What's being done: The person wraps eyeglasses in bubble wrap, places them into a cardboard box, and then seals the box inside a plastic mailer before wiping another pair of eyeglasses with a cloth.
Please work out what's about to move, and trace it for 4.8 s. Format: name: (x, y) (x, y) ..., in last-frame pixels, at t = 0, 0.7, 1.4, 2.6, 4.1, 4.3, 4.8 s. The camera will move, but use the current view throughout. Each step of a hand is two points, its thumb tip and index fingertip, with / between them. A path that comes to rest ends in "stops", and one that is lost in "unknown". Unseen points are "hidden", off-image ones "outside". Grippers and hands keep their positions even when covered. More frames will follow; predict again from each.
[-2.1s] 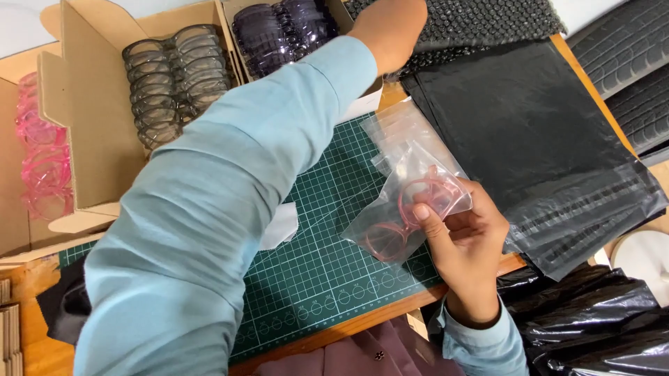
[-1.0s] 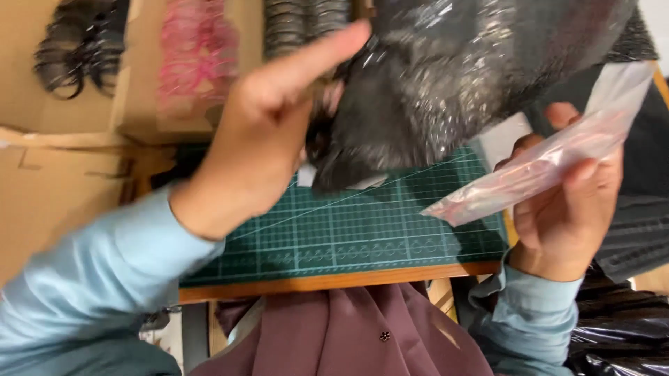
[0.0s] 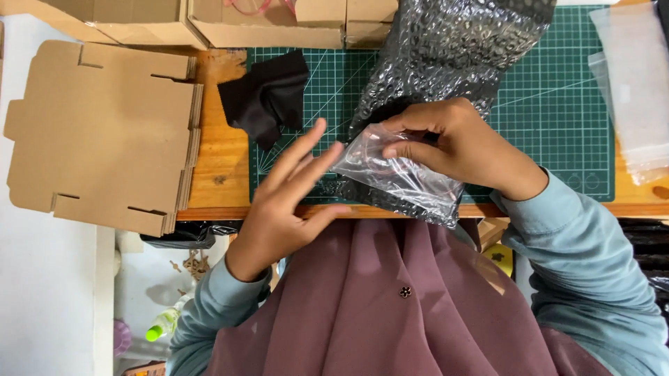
pink eyeglasses in clear plastic bag: (397, 175) (384, 185) (384, 184) (365, 142) hidden hidden hidden
black bubble wrap sheet: (444, 73) (444, 73) (432, 93) (451, 96) (461, 95) (452, 109) (436, 112)
left hand: (349, 208)/(339, 147) (337, 190)/(334, 178) (356, 217)/(349, 195) (375, 148)/(364, 103) (400, 183)/(396, 132) (399, 170)/(392, 125) (417, 184)/(407, 162)
right hand: (385, 158)/(366, 131) (411, 188)/(407, 176) (426, 215)/(406, 191) (474, 160)/(503, 140) (486, 186)/(492, 165) (485, 179)/(511, 154) (476, 192)/(491, 151)

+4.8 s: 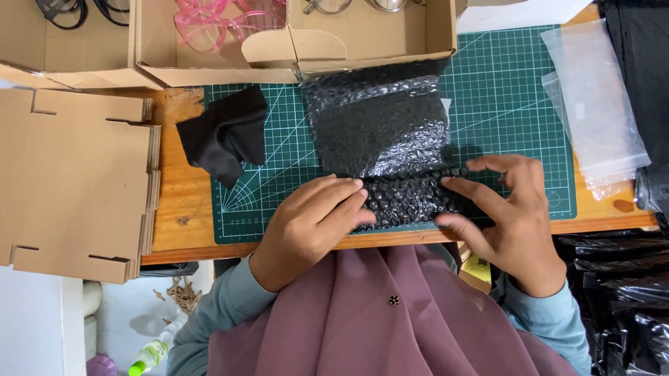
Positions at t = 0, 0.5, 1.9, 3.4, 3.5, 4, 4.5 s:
black bubble wrap sheet: (385, 151) (382, 152) (343, 194) hidden hidden (261, 150) (261, 150)
foldable cardboard box blank: (68, 183) (68, 183) (68, 183) (51, 191) (64, 189) (67, 189) (155, 193)
left hand: (377, 218)/(364, 198) (346, 214)/(330, 163) (325, 197)/(302, 156) (254, 249)/(237, 236) (255, 247)/(236, 234) (251, 243)/(238, 229) (166, 295)/(204, 241)
right hand: (437, 220)/(448, 179) (443, 201)/(446, 185) (386, 180)/(392, 156) (156, 185)/(134, 190) (149, 169)/(139, 188) (125, 190)/(92, 197) (183, 272)/(158, 254)

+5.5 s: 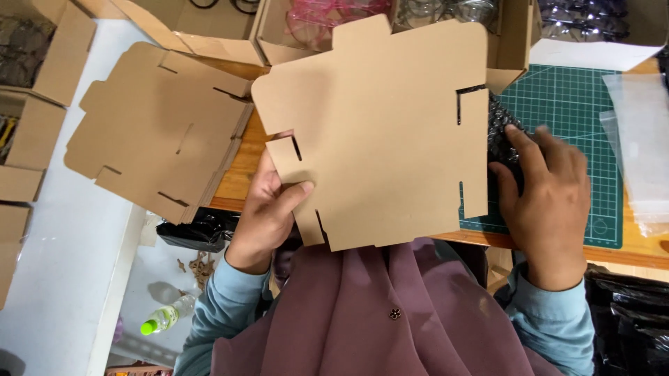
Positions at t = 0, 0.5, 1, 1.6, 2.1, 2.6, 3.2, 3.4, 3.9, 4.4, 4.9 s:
foldable cardboard box blank: (376, 136) (392, 123) (391, 125) (399, 147) (398, 148) (381, 135) (374, 153) stops
left hand: (311, 184)/(294, 133) (324, 159)/(309, 113) (334, 174)/(314, 119) (325, 167)/(327, 129) (323, 162)/(336, 167) (292, 147)/(303, 125) (297, 219)/(311, 204) (296, 220)/(314, 212) (303, 209)/(311, 201) (309, 223)/(324, 207) (324, 233)/(324, 200)
right hand: (497, 164)/(513, 130) (471, 175)/(520, 123) (467, 177)/(480, 155) (482, 169)/(496, 140) (477, 163)/(473, 165) (475, 209)/(450, 185) (470, 238)/(450, 202) (468, 248)/(451, 205) (460, 240)/(447, 195) (457, 219)/(451, 203) (443, 227)/(441, 194)

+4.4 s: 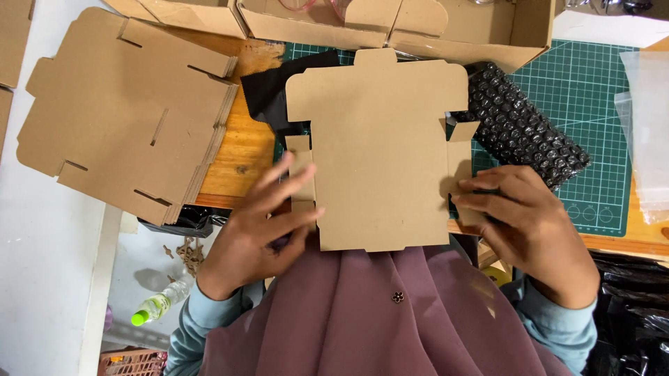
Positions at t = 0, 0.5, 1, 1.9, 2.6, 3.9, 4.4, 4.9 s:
foldable cardboard box blank: (379, 153) (380, 156) (378, 151) (376, 133) (377, 134) (381, 136) stops
small cardboard punch-out tab: hidden hidden hidden (381, 174) (383, 182) (388, 206) stops
left hand: (306, 225)/(323, 211) (322, 234)/(322, 200) (317, 222)/(326, 199) (329, 174)/(326, 155) (348, 205)/(332, 164) (343, 208)/(348, 171) (365, 202)/(366, 189) (364, 203)/(369, 189)
right hand: (465, 218)/(460, 201) (449, 225)/(449, 191) (446, 217)/(450, 189) (423, 168)/(439, 148) (407, 200)/(419, 149) (422, 192)/(404, 172) (411, 197)/(400, 171) (395, 205)/(392, 198)

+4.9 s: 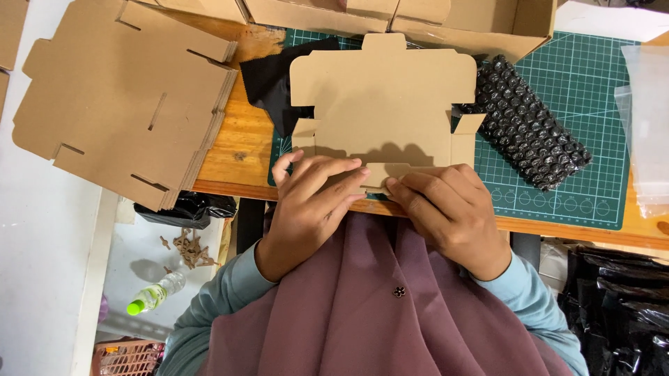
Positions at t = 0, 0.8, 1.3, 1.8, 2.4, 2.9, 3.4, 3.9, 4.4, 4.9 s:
foldable cardboard box blank: (383, 118) (384, 117) (382, 119) (378, 133) (379, 130) (389, 132) (388, 149) (380, 142) (376, 160) (379, 152)
small cardboard punch-out tab: (385, 189) (621, 128) stops
left hand: (363, 190)/(368, 175) (376, 194)/(373, 159) (374, 205)/(372, 172) (308, 126)/(264, 66) (299, 165)/(266, 119) (300, 155)/(279, 122) (347, 147)/(327, 128) (336, 127)/(329, 40) (317, 104)/(331, 81) (327, 107)/(340, 67)
right hand: (394, 191)/(391, 183) (444, 185)/(452, 163) (396, 213)/(406, 173) (485, 102)/(492, 65) (485, 125)/(517, 107) (454, 182)/(524, 87) (446, 144)/(467, 69) (436, 131)/(449, 73) (426, 113)/(431, 114) (413, 100)/(402, 70)

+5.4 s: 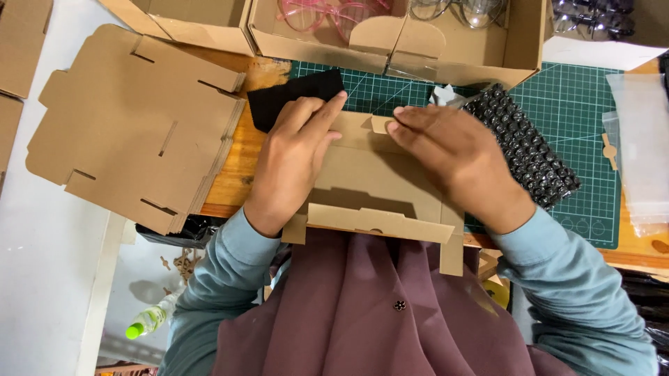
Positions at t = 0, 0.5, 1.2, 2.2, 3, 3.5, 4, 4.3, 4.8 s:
foldable cardboard box blank: (378, 178) (398, 168) (384, 161) (382, 130) (377, 168) (388, 155) (377, 146) (380, 138) (383, 131)
left hand: (336, 134)/(342, 94) (330, 129)/(325, 110) (307, 124)/(275, 100) (306, 163)/(292, 144) (328, 148)/(314, 142) (317, 167)/(278, 90) (342, 190)/(299, 121) (342, 196)/(327, 172) (324, 231)/(316, 151)
right hand: (400, 144)/(394, 124) (480, 110)/(506, 82) (461, 110)/(476, 124) (453, 138)/(461, 103) (422, 148)/(441, 129) (455, 123)/(458, 112) (439, 138)/(460, 124) (474, 123)/(540, 54) (485, 216)/(508, 172)

